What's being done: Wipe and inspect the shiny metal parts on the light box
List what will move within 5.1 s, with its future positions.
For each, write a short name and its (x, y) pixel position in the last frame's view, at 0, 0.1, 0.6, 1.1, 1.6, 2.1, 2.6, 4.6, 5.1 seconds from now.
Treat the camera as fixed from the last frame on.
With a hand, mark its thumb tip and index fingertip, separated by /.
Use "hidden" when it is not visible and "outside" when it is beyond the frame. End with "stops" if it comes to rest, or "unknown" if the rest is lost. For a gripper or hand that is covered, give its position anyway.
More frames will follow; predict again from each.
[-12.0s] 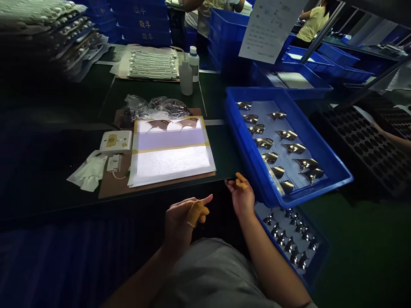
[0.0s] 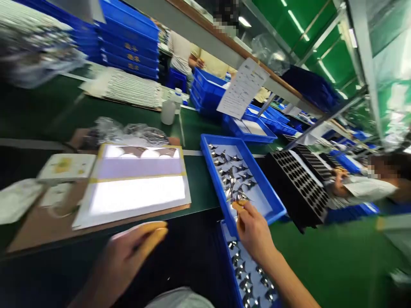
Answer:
shiny curved metal part: (229, 190) (194, 207) (115, 184) (113, 189) (118, 179) (118, 175) (118, 174) outside hidden
shiny curved metal part: (240, 197) (206, 213) (161, 218) (147, 186) (135, 187) (115, 191) (126, 183) hidden hidden
left hand: (169, 230)/(167, 227) (172, 230)/(178, 242) (110, 202)/(105, 216) (106, 206)/(104, 198) (118, 193)/(118, 189) (119, 189)/(124, 178) (112, 189)/(120, 180) outside unknown
right hand: (241, 217)/(231, 206) (214, 237)/(201, 231) (187, 221)/(180, 221) (152, 213)/(150, 205) (165, 194)/(169, 191) (142, 200)/(150, 196) (158, 193)/(166, 188) unknown

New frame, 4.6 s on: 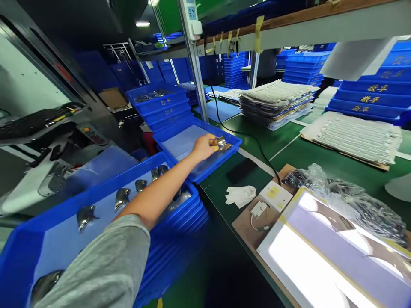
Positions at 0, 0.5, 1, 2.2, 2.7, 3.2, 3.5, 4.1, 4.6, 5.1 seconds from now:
shiny curved metal part: (220, 142) (200, 170) (261, 194) outside hidden hidden hidden hidden hidden hidden
shiny curved metal part: hidden hidden hidden hidden hidden hidden hidden outside (350, 266) (328, 267)
left hand: (219, 152)/(218, 142) (202, 165)/(198, 160) (286, 218)/(288, 210) outside unknown

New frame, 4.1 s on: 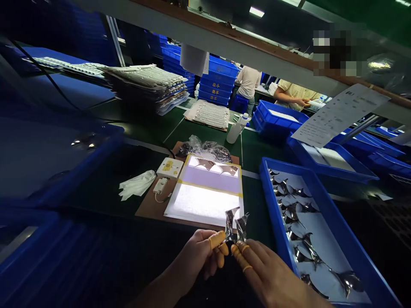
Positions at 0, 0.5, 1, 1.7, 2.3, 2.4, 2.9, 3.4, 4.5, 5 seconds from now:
shiny curved metal part: (230, 224) (207, 185) (205, 195) (211, 192) (209, 191) (210, 191) (212, 193) (202, 196) (207, 203) (206, 202)
shiny curved metal part: (242, 228) (239, 209) (224, 199) (208, 207) (205, 206) (206, 206) (206, 208) (229, 203) (211, 192) (211, 192)
left hand: (227, 231)/(227, 253) (194, 200)/(191, 208) (195, 201)/(198, 198) (198, 195)/(200, 195) (195, 198)/(199, 194) (197, 195)/(201, 192) (199, 196)/(206, 194) (190, 200)/(196, 195) (197, 203)/(202, 195) (191, 206)/(196, 199)
right hand: (246, 271)/(234, 261) (246, 222)/(241, 216) (228, 211)/(229, 210) (215, 206)/(218, 203) (213, 207)/(215, 204) (213, 208)/(216, 204) (211, 207)/(216, 203) (236, 207)/(242, 201) (221, 195)/(224, 194) (216, 195)/(217, 199)

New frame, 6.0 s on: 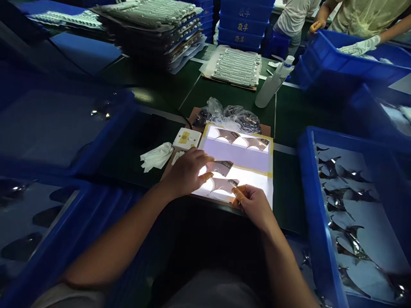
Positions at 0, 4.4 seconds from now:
shiny curved metal part: (225, 185) outside
right hand: (231, 188)/(232, 196) (397, 186)/(392, 176)

